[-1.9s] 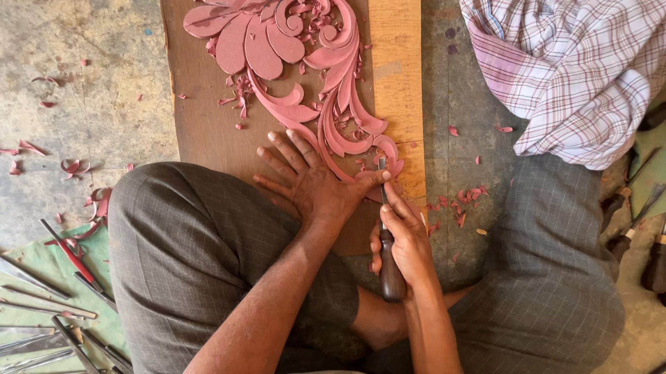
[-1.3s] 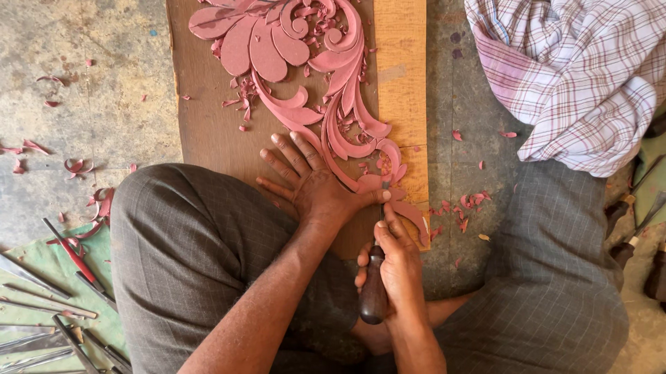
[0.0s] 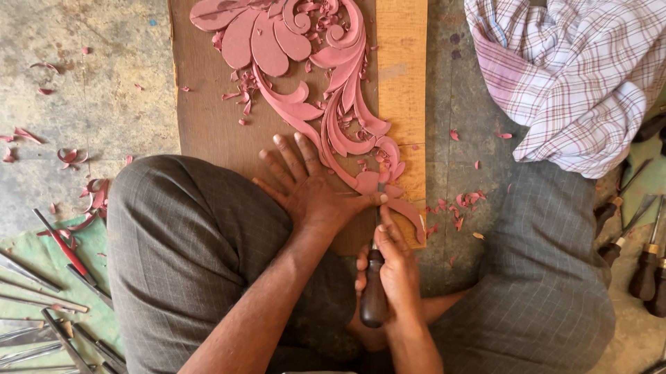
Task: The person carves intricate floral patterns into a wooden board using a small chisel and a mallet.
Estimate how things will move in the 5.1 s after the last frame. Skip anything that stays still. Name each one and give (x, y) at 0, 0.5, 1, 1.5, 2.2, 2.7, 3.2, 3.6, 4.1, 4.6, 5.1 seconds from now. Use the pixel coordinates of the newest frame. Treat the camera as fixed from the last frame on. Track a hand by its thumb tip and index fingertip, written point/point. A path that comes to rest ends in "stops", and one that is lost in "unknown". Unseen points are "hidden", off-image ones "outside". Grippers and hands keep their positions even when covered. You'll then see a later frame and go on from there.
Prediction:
wooden board with pink floral carving: (302, 86) (302, 86) (302, 86) (302, 86) (302, 86) (302, 86) (302, 86) (302, 86) (302, 86) (302, 86) (314, 71)
narrow bent chisel with dark handle: (377, 258) (387, 243) (382, 254) (369, 256) (392, 249) (373, 254) (372, 257) (376, 241) (424, 214) (398, 214) (355, 257)
left hand: (384, 198)/(296, 135) (385, 182)/(290, 132) (384, 196)/(291, 134) (383, 197)/(292, 131) (380, 203)/(294, 135) (381, 199)/(298, 135) (380, 200)/(294, 133) (377, 185)/(290, 135) (75, 198)/(19, 176) (217, 185)/(183, 162) (153, 103)/(130, 50)
right hand: (381, 229)/(382, 204) (393, 211)/(382, 189) (388, 222)/(381, 200) (377, 227)/(380, 206) (402, 221)/(402, 192) (383, 224)/(380, 200) (382, 226)/(378, 201) (381, 208)/(378, 181) (411, 217)/(413, 211) (387, 209)/(396, 205) (339, 249)/(338, 248)

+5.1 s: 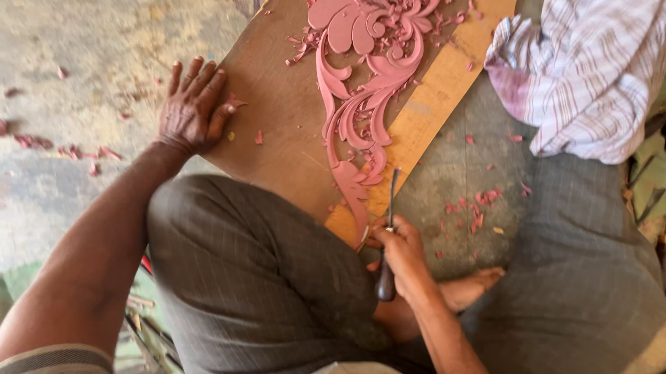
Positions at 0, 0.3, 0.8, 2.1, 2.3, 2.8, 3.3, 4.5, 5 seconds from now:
wooden board with pink floral carving: (359, 68) (373, 72) (391, 54) stops
narrow bent chisel with dark handle: (389, 234) (381, 253) (390, 269) (433, 206) (427, 206) (432, 192) (405, 183) (427, 203) (422, 182)
left hand: (232, 106)/(219, 70) (241, 95)/(224, 58) (327, 176)/(318, 180) (391, 195)/(290, 177) (392, 185)/(288, 178) (389, 184)/(288, 178) (377, 180)/(287, 174) (382, 184)/(289, 175) (378, 186)/(291, 177)
right hand: (375, 227)/(374, 227) (377, 236)/(373, 234) (385, 277)/(394, 243) (447, 229)/(434, 203) (444, 223)/(429, 203) (455, 203)/(437, 188) (416, 201)/(407, 178) (447, 220)/(434, 204) (439, 197)/(428, 175)

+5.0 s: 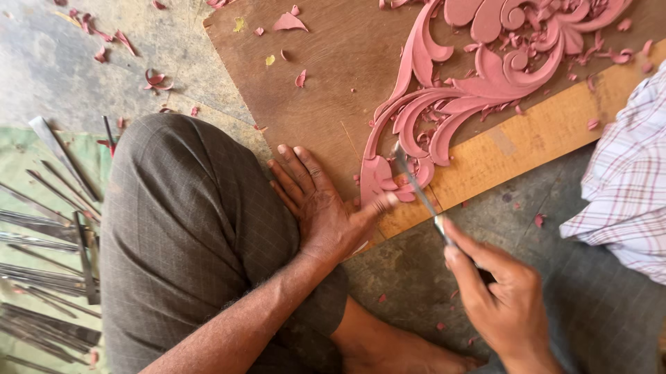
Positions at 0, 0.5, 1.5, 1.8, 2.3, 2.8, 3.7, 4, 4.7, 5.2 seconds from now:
narrow bent chisel with dark handle: (441, 224) (453, 233) (437, 189) (434, 252) (438, 237) (430, 206) (397, 247) (419, 238) (393, 248) (406, 252)
left hand: (390, 201)/(298, 151) (399, 202)/(294, 148) (350, 183)/(296, 149) (397, 208)/(282, 159) (395, 196)/(280, 153) (350, 179)/(287, 155) (375, 189)/(286, 156) (355, 182)/(287, 156) (380, 193)/(281, 160) (381, 194)/(286, 157)
right hand: (452, 251)/(452, 220) (475, 256)/(462, 231) (438, 219)/(447, 186) (442, 275)/(438, 247) (450, 262)/(443, 238) (434, 234)/(441, 202) (398, 265)/(403, 235) (422, 264)/(425, 231) (392, 270)/(400, 243) (410, 273)/(413, 246)

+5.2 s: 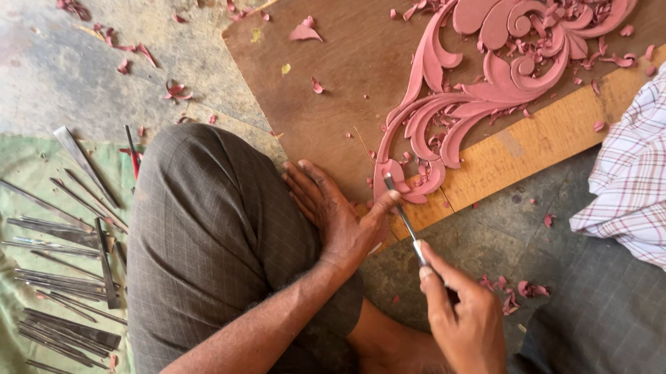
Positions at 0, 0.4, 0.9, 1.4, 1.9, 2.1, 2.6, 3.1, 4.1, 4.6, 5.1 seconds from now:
narrow bent chisel with dark handle: (420, 250) (411, 246) (426, 247) (409, 240) (409, 250) (404, 250) (394, 240) (394, 244) (395, 236) (418, 236) (404, 229)
left hand: (393, 196)/(301, 164) (393, 195)/(300, 164) (397, 199)/(301, 162) (378, 183)/(304, 158) (397, 199)/(302, 164) (396, 196)/(300, 163) (386, 185)/(299, 162) (388, 188)/(299, 161) (383, 182)/(297, 161) (387, 187)/(298, 161) (363, 178)/(299, 160)
right hand: (426, 270)/(427, 244) (412, 266)/(415, 237) (436, 271)/(430, 242) (417, 260)/(418, 230) (414, 269)/(416, 244) (408, 272)/(409, 246) (396, 260)/(399, 236) (394, 264)/(400, 242) (396, 254)/(396, 223) (427, 249)/(420, 226) (414, 261)/(415, 220)

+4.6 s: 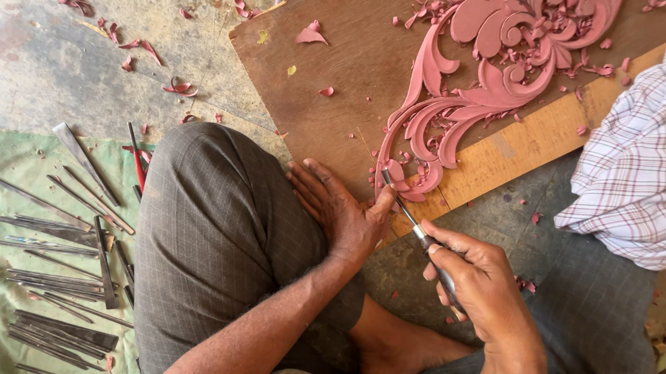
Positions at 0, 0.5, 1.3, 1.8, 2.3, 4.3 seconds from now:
narrow bent chisel with dark handle: (421, 234) (413, 226) (402, 235) (408, 240) (397, 230) outside
left hand: (390, 187)/(306, 161) (368, 178)/(305, 159) (390, 185)/(305, 160) (383, 184)/(304, 163) (379, 182)/(305, 162) (372, 275)/(357, 245)
right hand: (432, 245)/(422, 224) (423, 256)/(422, 218) (406, 255)/(406, 227) (412, 259)/(410, 229) (401, 249)/(403, 223) outside

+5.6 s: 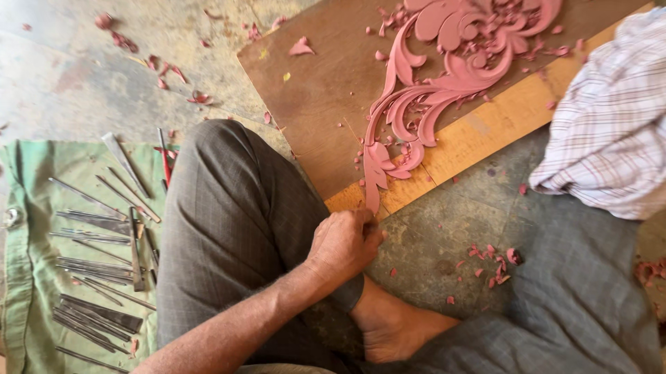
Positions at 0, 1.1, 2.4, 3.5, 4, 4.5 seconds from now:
wide-tipped chisel with dark handle: hidden (430, 224) (419, 224) (404, 222) (408, 207) (403, 223)
left hand: (383, 237)/(371, 235) (388, 184)/(295, 144) (383, 186)/(294, 147) (381, 184)/(295, 145) (350, 166)/(296, 144) (377, 182)/(294, 142)
right hand: (578, 324)/(605, 303) (445, 241)/(434, 222) (428, 240)/(423, 224) (405, 237)/(406, 221) (414, 228)/(416, 199) (413, 244)/(408, 221)

